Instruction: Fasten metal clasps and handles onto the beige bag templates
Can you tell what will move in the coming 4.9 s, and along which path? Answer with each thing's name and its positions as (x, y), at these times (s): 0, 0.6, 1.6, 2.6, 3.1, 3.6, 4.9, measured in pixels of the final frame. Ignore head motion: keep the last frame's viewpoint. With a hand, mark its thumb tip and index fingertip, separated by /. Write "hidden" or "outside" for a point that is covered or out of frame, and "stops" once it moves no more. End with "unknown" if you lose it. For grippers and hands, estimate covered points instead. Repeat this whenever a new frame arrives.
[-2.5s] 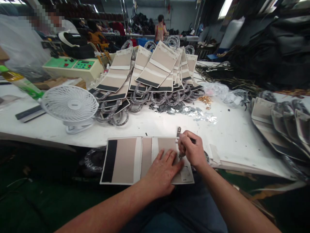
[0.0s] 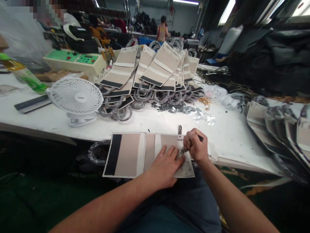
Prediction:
beige and brown bag template with handles: (149, 155) (143, 161) (214, 176) (174, 142) stops
tape-wrapped metal hand tool: (190, 144) (239, 170) (272, 149) (198, 108) (170, 112) stops
left hand: (178, 176)/(186, 156) (182, 147)/(186, 135) (197, 130)/(181, 113) (165, 123)/(168, 123) (165, 122)/(167, 120) stops
right hand: (190, 130)/(194, 140) (232, 157)/(227, 164) (271, 120)/(237, 129) (205, 84)/(204, 97) (168, 98)/(170, 104) (167, 97)/(170, 103) (170, 95)/(172, 102)

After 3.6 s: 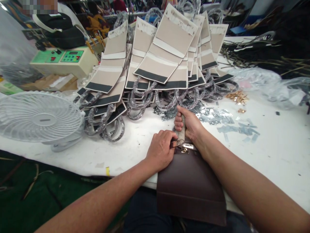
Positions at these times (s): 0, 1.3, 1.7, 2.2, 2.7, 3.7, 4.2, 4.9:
beige and brown bag template with handles: (190, 184) (191, 187) (190, 188) (192, 188) (207, 223) hidden hidden outside
tape-wrapped metal hand tool: (182, 129) (183, 129) (209, 150) (238, 154) outside hidden hidden (290, 220)
right hand: (176, 105)/(180, 115) (180, 102)/(183, 113) (198, 151)/(197, 143) (224, 152)/(223, 159) (279, 212)/(258, 203) unknown

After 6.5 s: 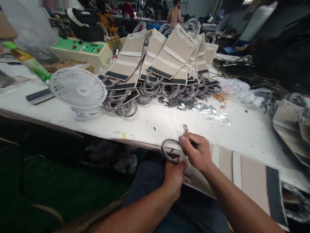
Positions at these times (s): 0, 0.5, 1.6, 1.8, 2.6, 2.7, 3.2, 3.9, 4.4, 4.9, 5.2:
beige and brown bag template with handles: (228, 178) (226, 176) (231, 181) (231, 179) (224, 179) (228, 184) (220, 179) (224, 175) (221, 177) (221, 178) (220, 180)
tape-wrapped metal hand tool: (190, 148) (207, 151) (218, 142) (204, 150) (196, 146) (196, 144) (196, 151) (214, 161) (226, 130) (221, 136) (214, 155)
small metal backing plate: hidden hidden hidden hidden hidden hidden hidden hidden hidden (200, 124) (188, 139)
left hand: (190, 159)/(189, 161) (189, 160)/(189, 161) (188, 158)/(195, 143) (186, 156)/(193, 142) (180, 157)/(188, 144) (181, 154)/(188, 141) (181, 153)/(186, 140) (179, 152)/(189, 140) (179, 154)/(185, 140) (181, 157)/(186, 142) (181, 157)/(186, 142)
right hand: (182, 137)/(188, 152) (211, 135)/(211, 151) (205, 130)/(207, 142) (197, 145)/(195, 145) (194, 144)/(193, 147) (193, 141)/(192, 144) (192, 146)/(189, 144) (191, 148)/(189, 147) (212, 123)/(211, 125) (204, 127)/(202, 128) (191, 142)/(193, 146)

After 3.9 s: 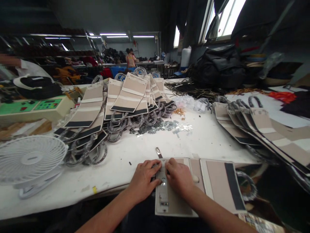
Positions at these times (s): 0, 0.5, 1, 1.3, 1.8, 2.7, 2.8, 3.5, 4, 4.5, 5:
beige and brown bag template with handles: (200, 186) (198, 190) (197, 192) (196, 194) (196, 195) (197, 198) (197, 198) (196, 195) (197, 192) (197, 197) (195, 194)
tape-wrapped metal hand tool: (190, 175) (189, 141) (186, 149) (184, 172) (184, 171) (182, 169) (182, 169) (169, 160) (167, 161) (169, 157) (159, 156)
small metal backing plate: hidden hidden (169, 144) (161, 165) (162, 167) (164, 168) (164, 168) (164, 167) (162, 166) (164, 166) hidden
left hand: (159, 181)/(163, 165) (160, 183)/(161, 166) (162, 186)/(161, 167) (162, 186)/(162, 167) (162, 186)/(162, 166) (162, 169)/(162, 168) (163, 168)/(162, 168) (163, 167)/(163, 166) (162, 164)/(161, 159) stops
right hand: (168, 171)/(167, 171) (178, 140)/(179, 140) (172, 146)/(172, 147) (164, 167)/(167, 170) (165, 167)/(167, 169) (168, 167)/(167, 170) (167, 167)/(167, 170) (172, 141)/(173, 152) (164, 148)/(168, 161) (165, 144)/(169, 155) (157, 143)/(164, 153)

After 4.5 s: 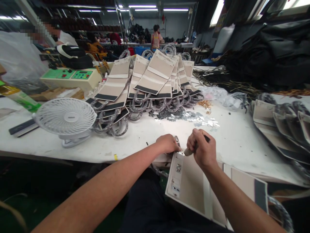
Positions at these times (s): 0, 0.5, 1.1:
tape-wrapped metal hand tool: (196, 146) (184, 142) (175, 141)
right hand: (194, 131)/(195, 144) (185, 128)/(190, 140) (166, 135)/(173, 144)

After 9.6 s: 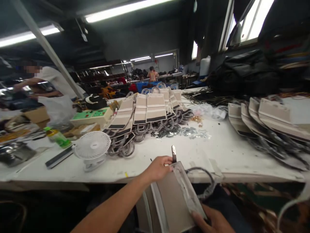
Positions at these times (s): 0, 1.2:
left hand: (175, 171)/(178, 163) (180, 177)/(177, 164)
right hand: (191, 207)/(188, 206) (186, 168)/(181, 162)

